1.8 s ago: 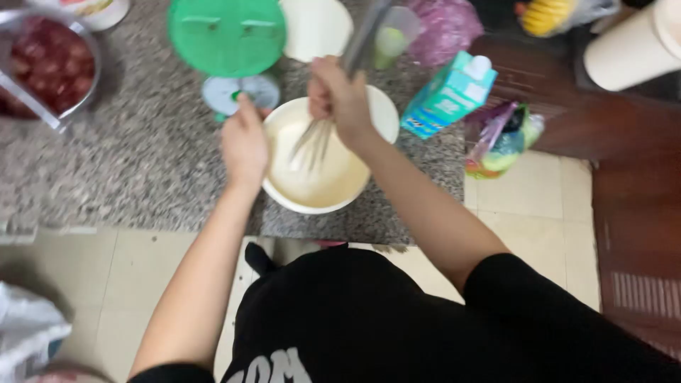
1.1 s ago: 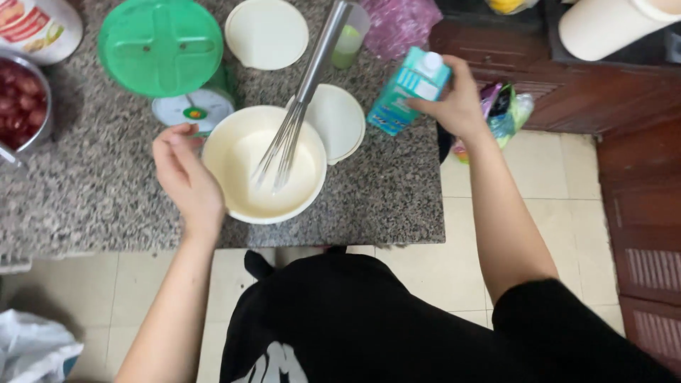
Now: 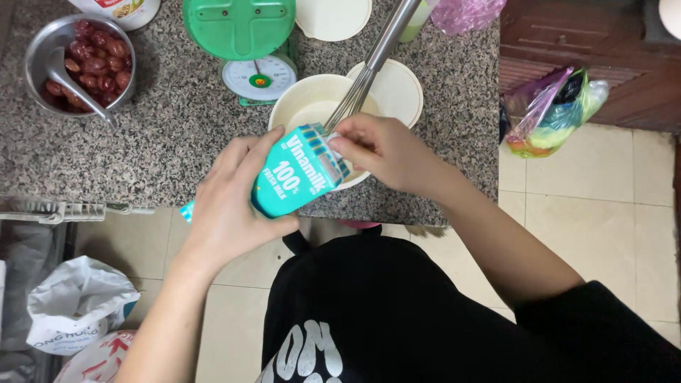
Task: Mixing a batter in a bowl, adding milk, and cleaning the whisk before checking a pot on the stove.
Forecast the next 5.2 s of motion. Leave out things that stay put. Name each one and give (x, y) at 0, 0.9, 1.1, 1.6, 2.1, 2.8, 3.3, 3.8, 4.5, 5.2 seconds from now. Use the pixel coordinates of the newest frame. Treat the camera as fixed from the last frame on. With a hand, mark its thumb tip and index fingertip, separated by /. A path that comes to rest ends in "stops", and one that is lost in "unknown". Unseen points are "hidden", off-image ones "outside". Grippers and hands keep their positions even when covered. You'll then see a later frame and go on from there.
metal whisk: (368, 70) (368, 70) (368, 70) (368, 70) (368, 70) (368, 70) (370, 83) (371, 86) (383, 74) (379, 78)
teal Vinamilk milk carton: (282, 179) (266, 171) (265, 172) (260, 172) (250, 172) (225, 178) (221, 183) (219, 175) (216, 166) (214, 165)
small white screw cap: (334, 144) (323, 144) (326, 152) (320, 152) (393, 113) (427, 146) (427, 146) (427, 146) (427, 146) hidden
left hand: (292, 221)/(280, 129) (266, 209)/(263, 118) (265, 215)/(274, 124) (258, 213)/(265, 122) (253, 214)/(256, 127) (240, 212)/(236, 122) (246, 218)/(246, 127) (248, 209)/(258, 121) (245, 206)/(255, 118) (245, 204)/(253, 113)
right hand: (337, 147)/(335, 145) (339, 150)/(327, 134) (334, 168)/(318, 143) (337, 162)/(322, 129) (389, 128)/(394, 109) (434, 109)/(443, 97) (352, 36)/(376, 69) (368, 43)/(390, 71) (375, 30)/(388, 59) (391, 26)/(398, 61)

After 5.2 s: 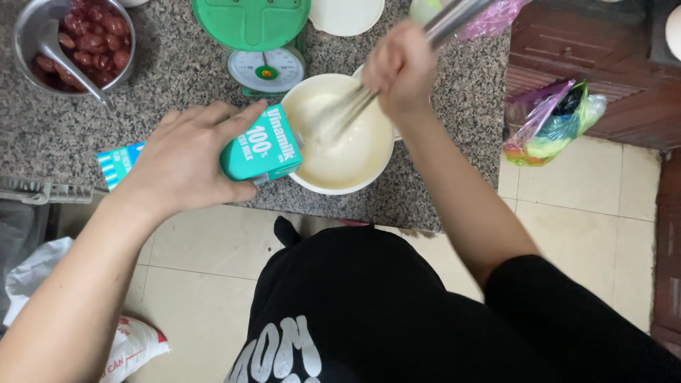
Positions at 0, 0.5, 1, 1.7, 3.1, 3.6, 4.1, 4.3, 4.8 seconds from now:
metal whisk: (388, 74) (388, 68) (369, 80) (376, 67) (333, 57) stops
teal Vinamilk milk carton: (218, 152) (213, 150) (220, 149) (207, 127) (272, 64) (312, 65) (381, 71) (387, 67) (406, 62)
left hand: (246, 195)/(259, 102) (247, 194)/(259, 102) (253, 192)/(265, 100) (256, 177)/(287, 86) (281, 151)/(328, 139) (300, 162)/(361, 160) (255, 122)/(247, 98) (273, 122)/(261, 99) (274, 124)/(274, 105)
right hand: (404, 23)/(408, 59) (376, 31)/(393, 60) (356, 51)/(383, 70) (361, 28)/(378, 55) (354, 81)/outside (325, 116)/(338, 37) (392, 65)/(410, 27) (404, 59)/(419, 26) (430, 54)/(442, 26)

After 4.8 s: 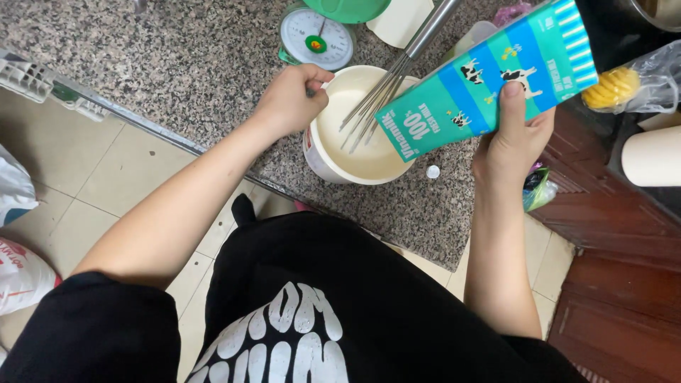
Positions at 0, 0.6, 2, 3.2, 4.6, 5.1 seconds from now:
teal Vinamilk milk carton: (484, 85) (439, 94) (414, 81) (415, 77) (442, 91) (436, 87)
left hand: (324, 97)/(329, 80) (430, 72)/(428, 33) (417, 59)/(405, 55) (418, 57)/(406, 60) (358, 25)/(383, 53) (361, 25)/(385, 56)
right hand: (514, 85)/(524, 67) (458, 90)/(477, 64) (419, 73)/(437, 63) (422, 67)/(439, 64) (470, 85)/(473, 80) (461, 83)/(471, 77)

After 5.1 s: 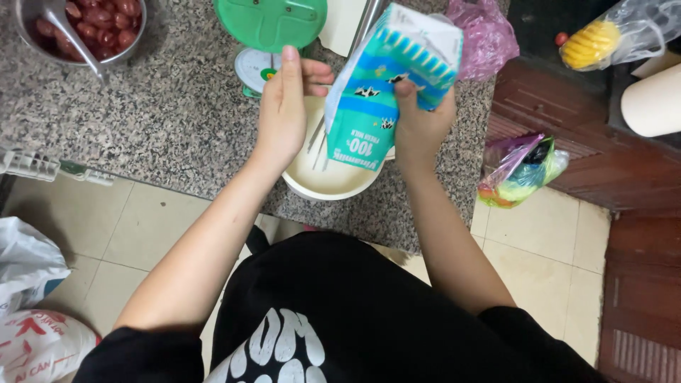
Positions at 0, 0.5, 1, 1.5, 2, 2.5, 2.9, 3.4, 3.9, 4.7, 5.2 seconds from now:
teal Vinamilk milk carton: (383, 90) (386, 90) (407, 97) (471, 143) (530, 143) (360, 69) (316, 74) (327, 80) (421, 117) (497, 156) (498, 146)
small white screw cap: (417, 169) (417, 169) (417, 169) (417, 169) (417, 169) (417, 169) (417, 169) (417, 169) (417, 169) (417, 169) (443, 157)
left hand: (286, 52)/(326, 72) (294, 50)/(337, 72) (292, 46)/(334, 68) (389, 66)/(399, 61) (443, 102)/(446, 96) (333, 110)/(330, 66) (300, 123)/(289, 79) (300, 129)/(294, 86) (380, 97)/(377, 75) (433, 97)/(432, 80) (410, 93)/(408, 78)
right hand: (403, 83)/(418, 73) (403, 85)/(414, 72) (440, 94)/(428, 88) (486, 162)/(474, 152) (548, 160)/(531, 147) (396, 60)/(402, 34) (351, 83)/(358, 43) (362, 88)/(400, 19) (457, 138)/(444, 128) (496, 166)/(516, 173) (427, 168)/(432, 156)

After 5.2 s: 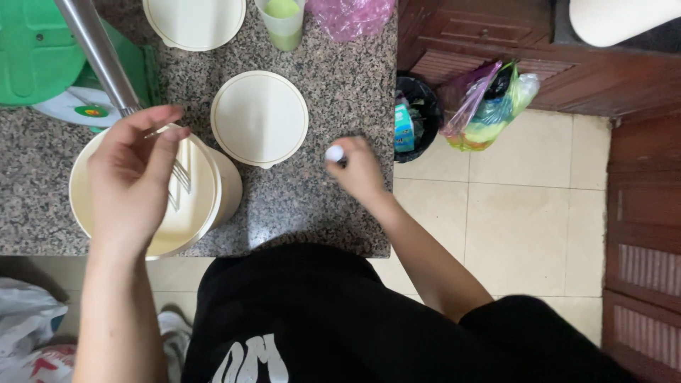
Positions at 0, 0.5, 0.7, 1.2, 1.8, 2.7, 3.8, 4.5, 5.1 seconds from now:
metal whisk: (128, 106) (128, 106) (128, 106) (107, 142) (133, 137) (162, 121) (143, 121) (142, 135) (132, 131)
left hand: (173, 134)/(170, 113) (39, 160)/(35, 149) (22, 147)/(40, 140) (11, 141)/(78, 147) (3, 144)/(80, 147) (4, 143)/(82, 148) outside/(85, 151) (3, 147)/(88, 150) (3, 145)/(90, 149)
right hand: (325, 169)/(331, 153) (388, 118)/(395, 107) (247, 113)/(249, 84) (23, 110)/(82, 143) (67, 108)/(118, 139) (110, 72)/(147, 105) (88, 85)/(126, 114) (89, 92)/(131, 126) (79, 93)/(114, 120)

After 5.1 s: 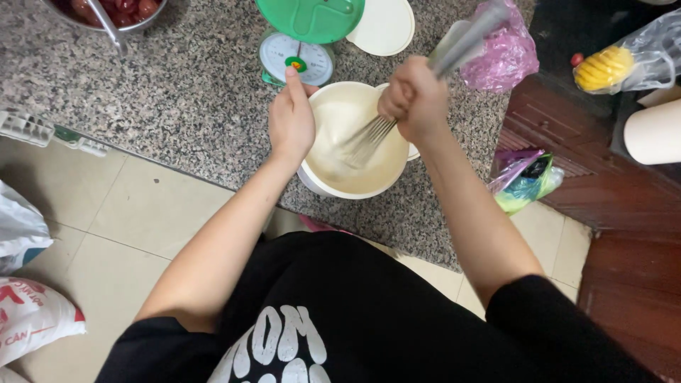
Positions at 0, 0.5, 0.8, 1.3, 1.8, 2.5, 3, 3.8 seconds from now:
metal whisk: (410, 96) (422, 97) (417, 94) (395, 99) (341, 106) (393, 80) (415, 54) (425, 69)
left hand: (290, 69)/(316, 96) (288, 70)/(316, 98) (288, 72)/(317, 98) (286, 70)/(316, 94) (271, 78)/(314, 94) (307, 93)/(315, 118) (300, 102)/(304, 128) (315, 106)/(316, 104)
right hand: (416, 57)/(427, 84) (431, 59)/(438, 90) (420, 59)/(431, 89) (383, 67)/(394, 89) (318, 109)/(334, 114) (368, 64)/(388, 84) (410, 11)/(420, 41) (425, 30)/(437, 67)

